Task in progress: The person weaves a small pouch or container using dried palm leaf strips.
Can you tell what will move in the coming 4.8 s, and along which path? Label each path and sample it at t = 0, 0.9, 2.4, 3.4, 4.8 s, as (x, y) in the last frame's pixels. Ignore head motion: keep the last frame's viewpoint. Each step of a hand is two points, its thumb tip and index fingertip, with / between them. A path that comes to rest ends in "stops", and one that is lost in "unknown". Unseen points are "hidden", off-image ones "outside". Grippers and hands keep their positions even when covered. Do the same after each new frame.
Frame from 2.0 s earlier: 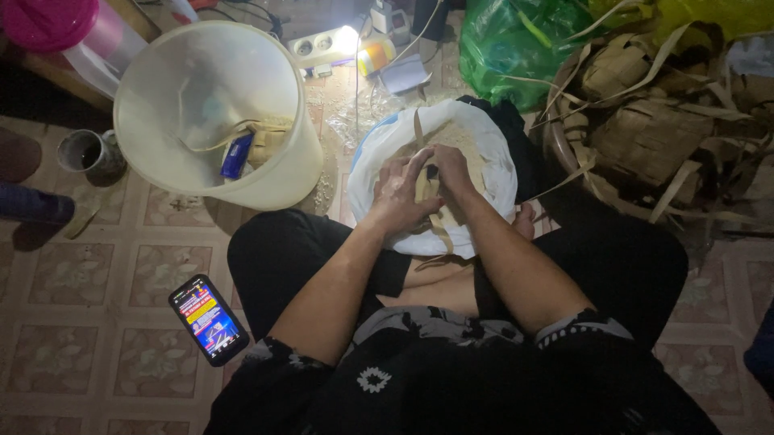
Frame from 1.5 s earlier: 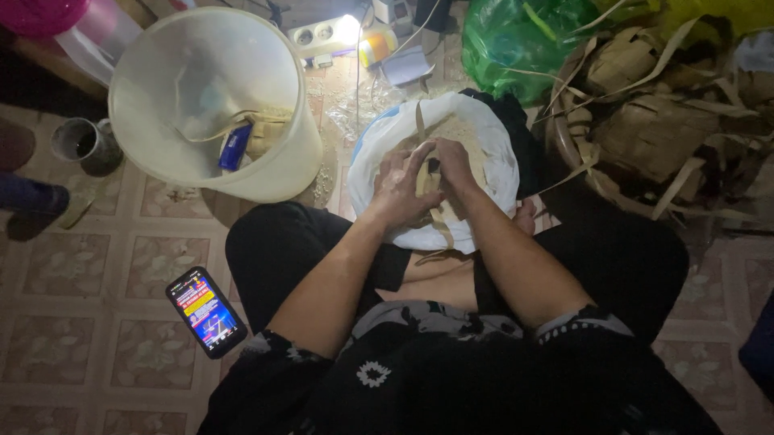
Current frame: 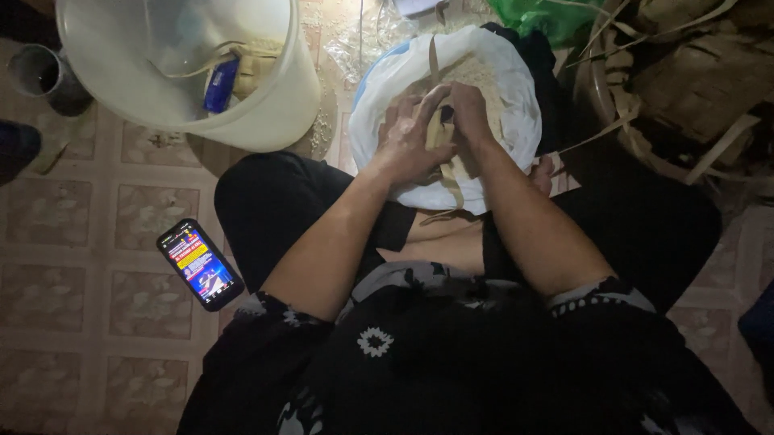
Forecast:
left hand: (457, 150)/(448, 84) (448, 156)/(440, 98) (453, 156)/(446, 86) (451, 147)/(440, 81) (456, 149)/(438, 73)
right hand: (451, 82)/(445, 98) (445, 99)/(437, 113) (450, 76)/(446, 83) (465, 63)/(452, 76) (449, 79)/(442, 81)

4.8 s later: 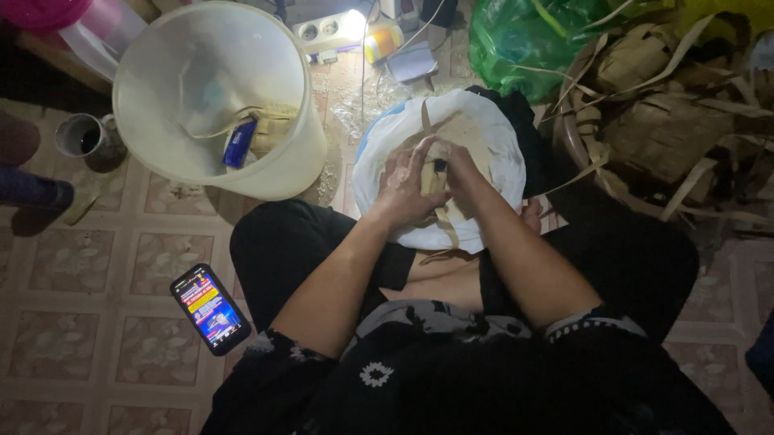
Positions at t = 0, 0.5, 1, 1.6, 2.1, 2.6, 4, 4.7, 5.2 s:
right hand: (444, 135)/(438, 137) (463, 117)/(453, 116) (446, 134)/(439, 135) (454, 124)/(444, 121) (449, 127)/(442, 129) (443, 130)/(436, 131) (441, 133)/(436, 130) (439, 137)/(429, 138) (441, 138)/(427, 144)

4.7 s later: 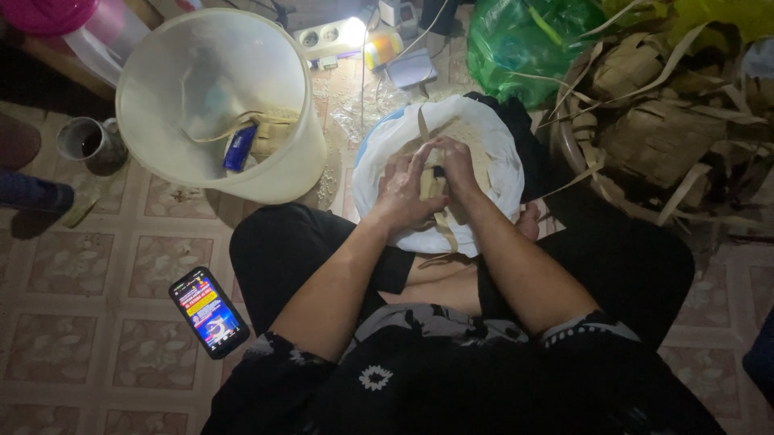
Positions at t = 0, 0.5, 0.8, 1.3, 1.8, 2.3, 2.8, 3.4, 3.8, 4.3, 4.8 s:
right hand: (438, 139)/(427, 140) (440, 141)/(426, 147) (440, 142)/(425, 148) (437, 144)/(423, 148) (439, 141)/(428, 147) (437, 142)/(428, 148) (438, 140)/(429, 145) (436, 138)/(430, 139) (437, 137)/(427, 141) (440, 145)/(433, 146) (451, 127)/(443, 134)

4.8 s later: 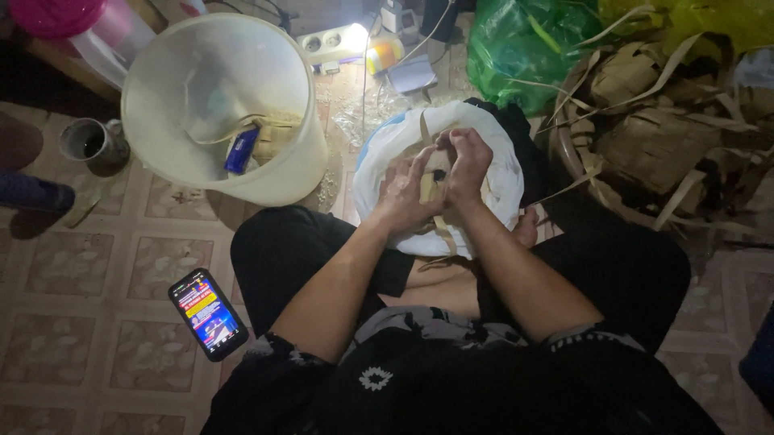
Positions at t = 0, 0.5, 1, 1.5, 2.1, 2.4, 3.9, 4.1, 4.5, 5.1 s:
right hand: (451, 133)/(443, 139) (439, 170)/(430, 137) (431, 153)/(431, 146) (444, 153)/(438, 136) (432, 137)/(422, 149) (481, 114)/(468, 119) (476, 111)/(459, 117) (441, 137)/(441, 137) (449, 135)/(448, 140) (477, 111)/(458, 122)

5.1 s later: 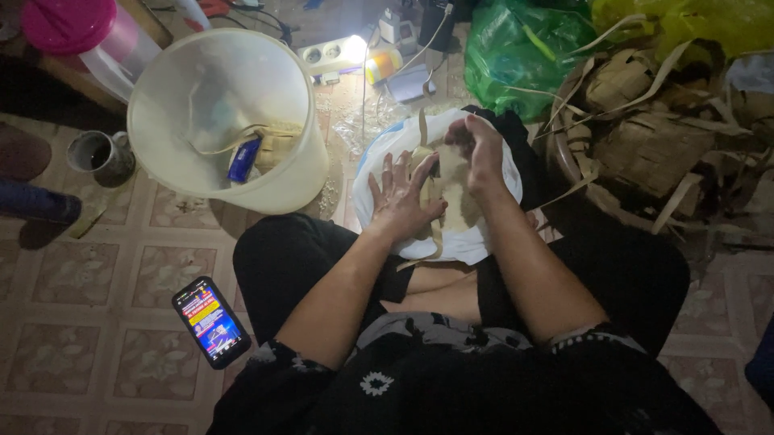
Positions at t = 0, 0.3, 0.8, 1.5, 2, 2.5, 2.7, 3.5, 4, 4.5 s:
right hand: (472, 120)/(454, 131) (434, 160)/(429, 170) (481, 116)/(473, 118) (433, 152)/(426, 154) (465, 126)/(460, 125) (462, 122)/(448, 124) (446, 142)/(441, 137) (455, 134)/(442, 137) (446, 135)/(438, 135) (430, 143)/(423, 143)

